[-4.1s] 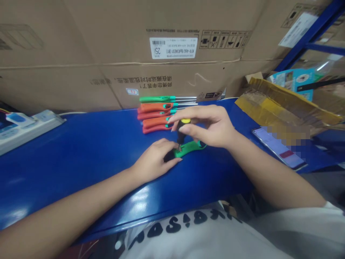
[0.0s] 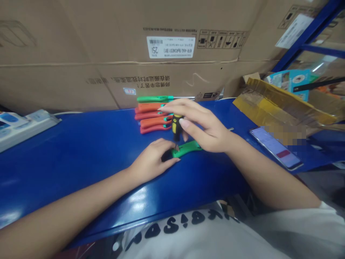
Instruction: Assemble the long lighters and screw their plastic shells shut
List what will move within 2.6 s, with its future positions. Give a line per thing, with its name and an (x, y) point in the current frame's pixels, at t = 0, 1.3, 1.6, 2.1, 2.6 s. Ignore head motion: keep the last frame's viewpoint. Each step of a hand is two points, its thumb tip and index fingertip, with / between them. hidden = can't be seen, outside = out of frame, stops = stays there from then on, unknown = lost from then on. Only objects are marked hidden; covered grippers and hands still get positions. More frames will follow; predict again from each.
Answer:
black and yellow screwdriver: (177, 128) (180, 129) (181, 127) (197, 112) (227, 96)
right hand: (180, 128)/(161, 118) (173, 134)/(164, 120) (174, 132)/(165, 119) (193, 105)/(193, 90) (222, 98)/(220, 95)

